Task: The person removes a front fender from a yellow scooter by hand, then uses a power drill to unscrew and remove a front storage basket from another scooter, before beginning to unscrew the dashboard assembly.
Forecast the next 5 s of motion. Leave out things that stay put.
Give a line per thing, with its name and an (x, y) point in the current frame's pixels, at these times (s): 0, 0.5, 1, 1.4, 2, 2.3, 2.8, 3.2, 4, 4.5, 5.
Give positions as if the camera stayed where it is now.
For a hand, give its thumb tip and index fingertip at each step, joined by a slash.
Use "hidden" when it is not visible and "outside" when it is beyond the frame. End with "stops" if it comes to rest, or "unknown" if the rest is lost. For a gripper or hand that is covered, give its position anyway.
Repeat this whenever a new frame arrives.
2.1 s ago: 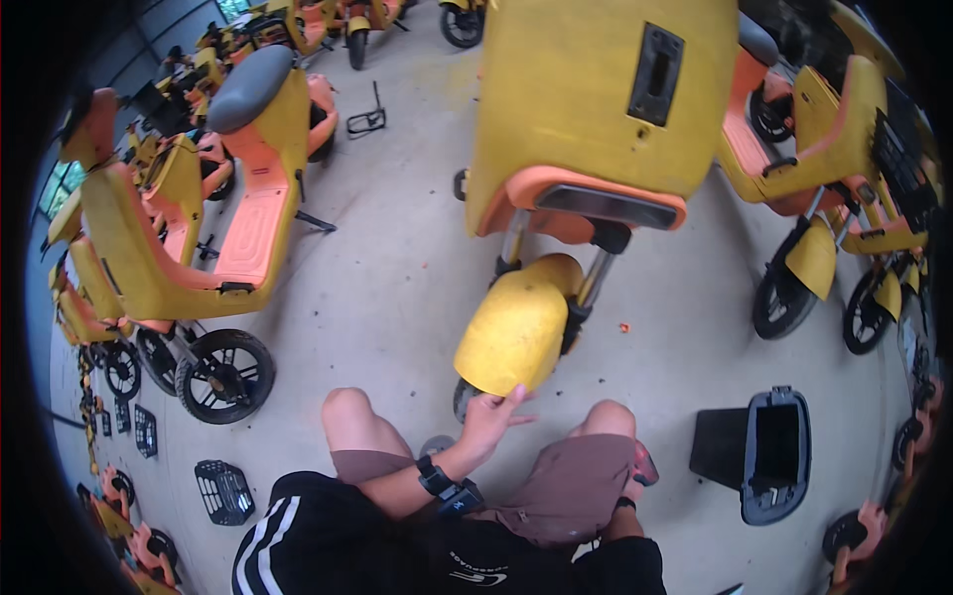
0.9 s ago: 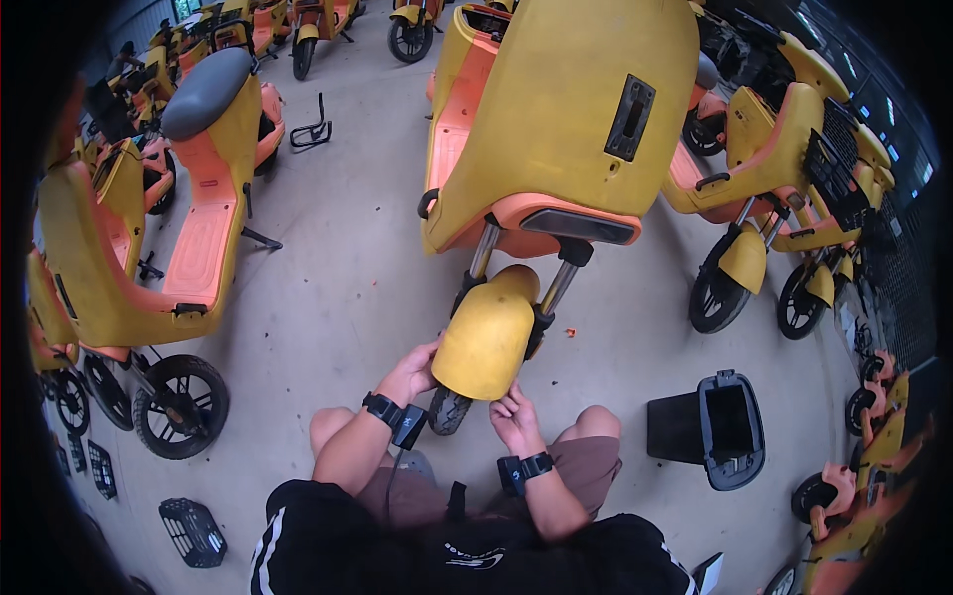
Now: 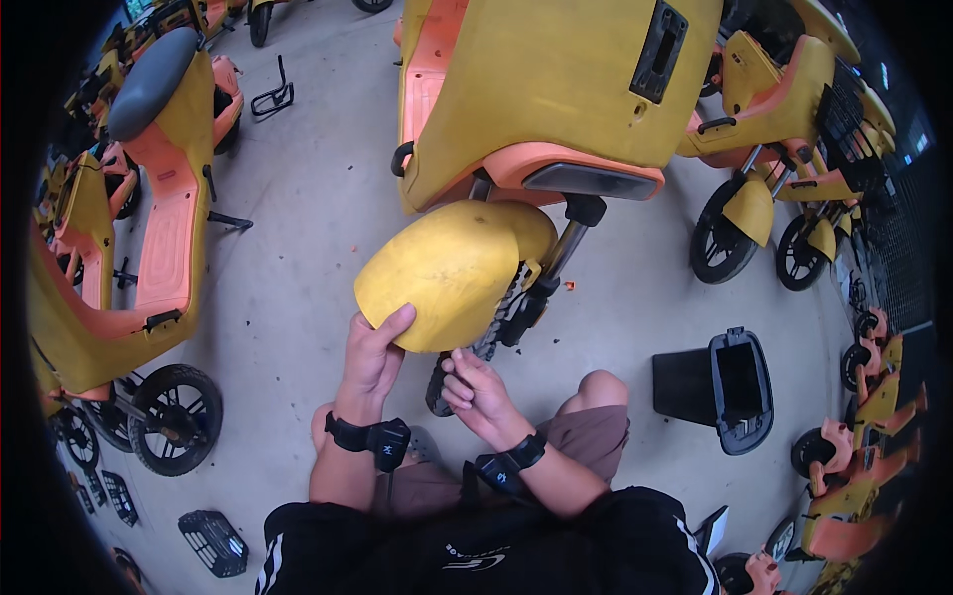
yellow front fender: (444, 275) (502, 312) (520, 319) (524, 307) (533, 296) (548, 321) (485, 296) (500, 287) (481, 275) (520, 296) (527, 289)
left hand: (410, 307)/(414, 280) (526, 369)/(523, 351) (462, 272)/(445, 234) (488, 252)/(488, 221) (496, 240)/(481, 225) (481, 251)/(482, 223) (409, 289)/(424, 322) (449, 345)/(459, 328) (455, 328)/(462, 319) (528, 353)/(526, 345) (413, 287)/(424, 309)
right hand: (466, 352)/(456, 359) (551, 363)/(514, 383) (568, 365)/(566, 365) (589, 347)/(588, 342) (595, 344)/(592, 339) (610, 356)/(603, 353) (526, 354)/(509, 362) (579, 312)/(598, 296) (556, 273)/(570, 270) (594, 268)/(569, 305) (574, 329)/(544, 326)

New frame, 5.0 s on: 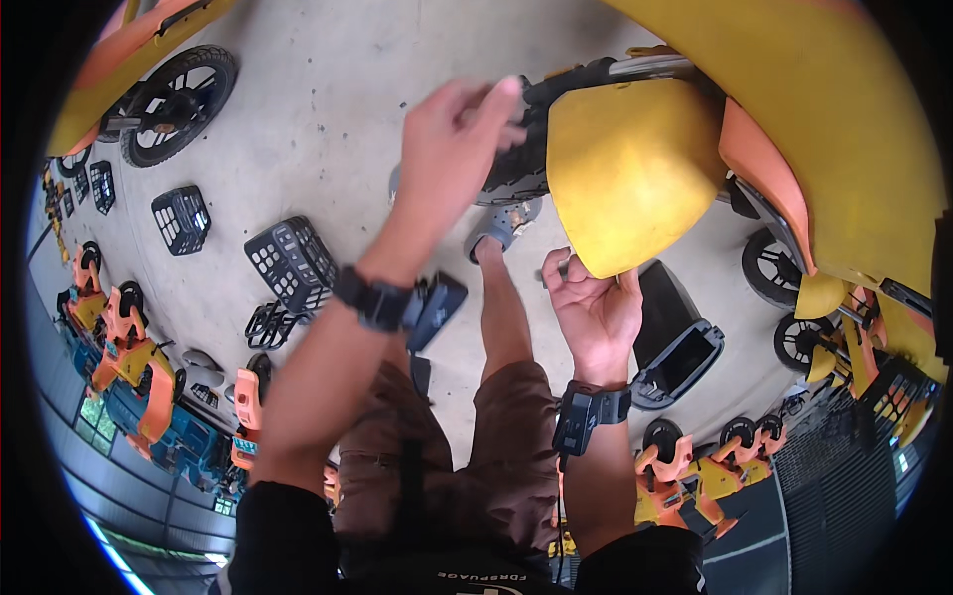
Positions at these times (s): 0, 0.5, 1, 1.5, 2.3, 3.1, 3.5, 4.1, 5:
yellow front fender: (633, 174) (628, 177) (639, 184) (643, 198) (622, 214) (655, 224) (650, 202) (626, 358) hidden
left hand: (524, 91)/(517, 106) (632, 79)/(636, 53) (650, 92)/(643, 60) (632, 94)/(642, 66) (565, 202)/(582, 212) (602, 298)/(614, 287) (601, 288)/(608, 282) (550, 438)/(547, 427) unknown
right hand: (633, 247)/(615, 226) (634, 250)/(613, 231) (647, 258)/(626, 236) (654, 268)/(631, 248) (611, 266)/(578, 246) (660, 302)/(679, 248) (635, 219)/(692, 206) (637, 420)/(638, 371) (667, 344)/(657, 336)

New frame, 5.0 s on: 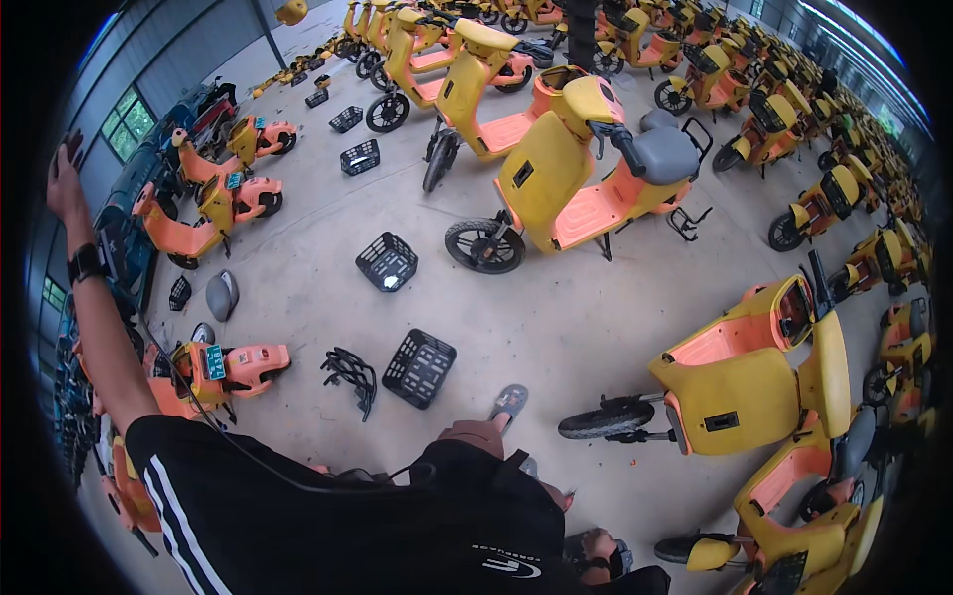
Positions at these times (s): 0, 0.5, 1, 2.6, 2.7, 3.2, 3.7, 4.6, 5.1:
red power drill: (548, 498) (548, 498) (548, 498) (548, 498) (548, 498) (548, 498) (539, 496) (531, 559) outside
right hand: (604, 530)/(597, 529) (591, 507)/(583, 505) (524, 557)/(509, 564) (524, 577)/(521, 572) (536, 576)/(533, 572) (558, 513)/(553, 512) (530, 490)/(522, 501) (519, 559)/(515, 556) outside

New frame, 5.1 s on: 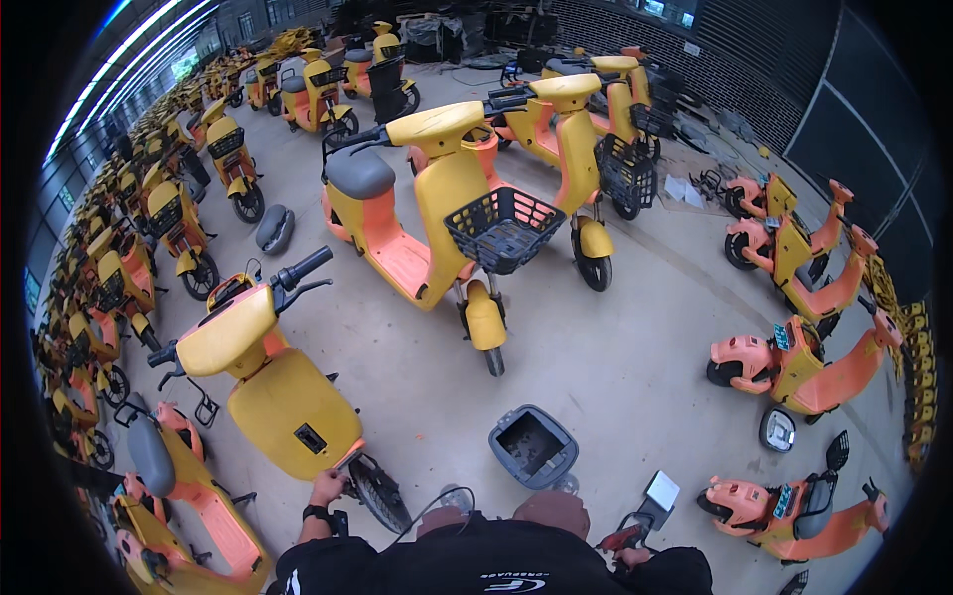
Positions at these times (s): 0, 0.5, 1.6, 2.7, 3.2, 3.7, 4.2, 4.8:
red power drill: (622, 540) (663, 499) hidden (733, 347) (705, 339) (679, 331) (688, 326) (624, 261)
dark gray plastic bin: (533, 446) (533, 446) (533, 446) (533, 446) (540, 463) (504, 417) (504, 432) (541, 423)
left hand: (346, 471)/(349, 476) (388, 523)/(389, 524) (461, 526)/(460, 521) (571, 478)/(570, 484) (561, 472)/(567, 480) (519, 432)/(520, 431) (522, 453)/(520, 458) (556, 374)/(553, 377)
right hand: (620, 556)/(622, 558) (703, 454)/(705, 453) (619, 467)/(620, 459) (734, 249)/(733, 243) (677, 323)/(685, 311) (691, 336)/(701, 325) (697, 331)/(709, 322) (648, 271)/(645, 265)

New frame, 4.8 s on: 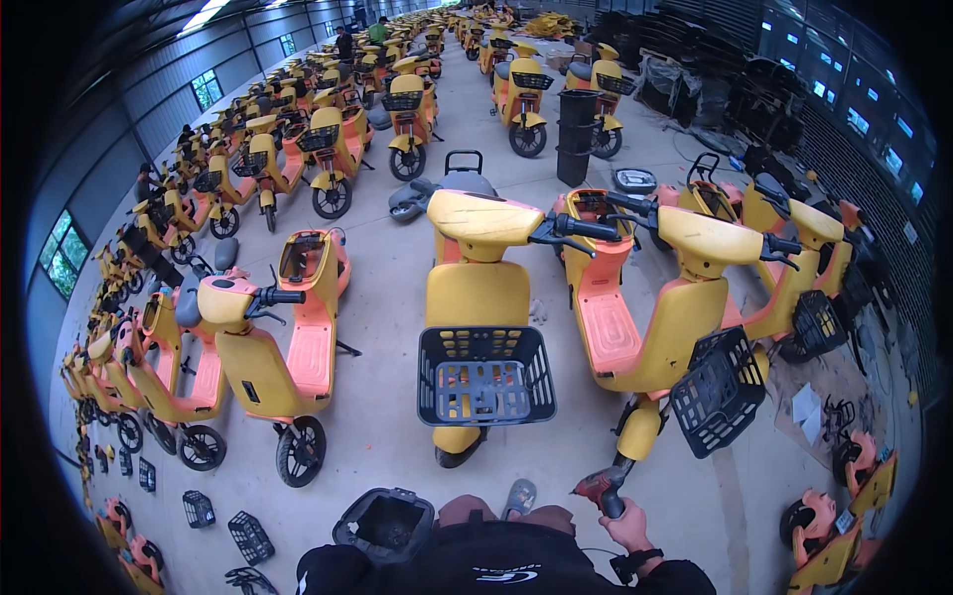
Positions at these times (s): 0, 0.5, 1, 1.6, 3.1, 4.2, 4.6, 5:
red power drill: (602, 489) (579, 424) (502, 390) (491, 380) (676, 449) (506, 392) (488, 384) (492, 386)
dark gray plastic bin: (384, 527) (389, 536) (386, 538) (394, 552) (488, 528) (459, 478) stops
left hand: (436, 513)/(436, 512) (476, 509)/(477, 509) (451, 493)/(454, 495) (419, 567)/(423, 570) (517, 556)/(514, 566) (421, 397)/(410, 391) (422, 397)/(418, 395) (427, 399)/(418, 395)
right hand: (603, 523)/(615, 512) (566, 455)/(570, 437) (516, 406)/(524, 385) (512, 390)/(513, 371) (687, 456)/(688, 440) (530, 409)/(526, 381) (511, 403)/(508, 374) (512, 403)/(510, 375)

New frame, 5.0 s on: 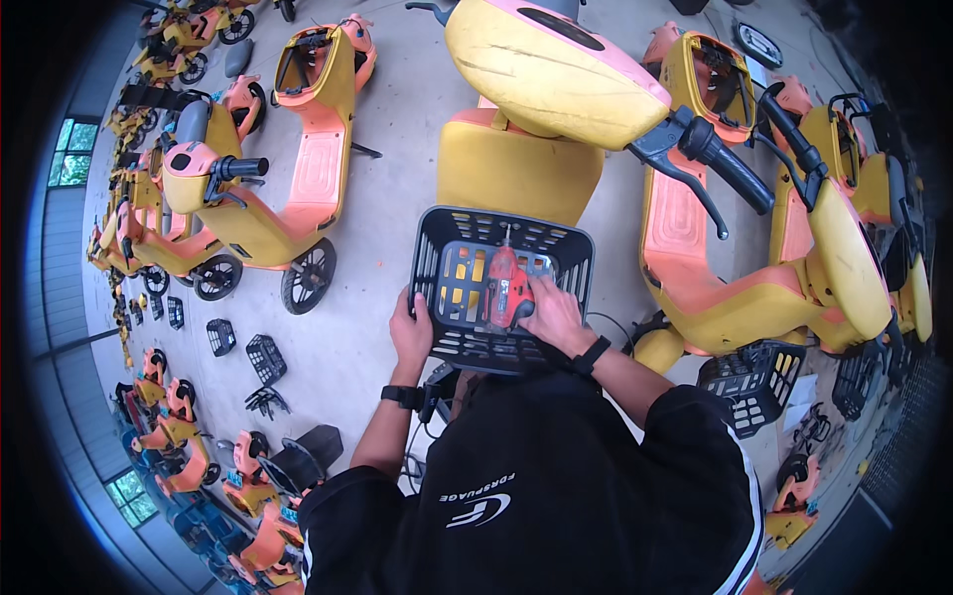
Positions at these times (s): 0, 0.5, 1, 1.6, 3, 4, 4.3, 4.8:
left hand: (422, 297)/(413, 285) (512, 292)/(504, 286) (508, 293)/(503, 287) (502, 293)/(497, 285) (502, 288)/(487, 282) (494, 282)/(490, 282) (497, 280)/(487, 281) (485, 223)/(488, 232)
right hand: (527, 317)/(534, 279) (530, 320)/(537, 283) (525, 320)/(533, 281) (521, 319)/(528, 282) (511, 322)/(523, 292) stops

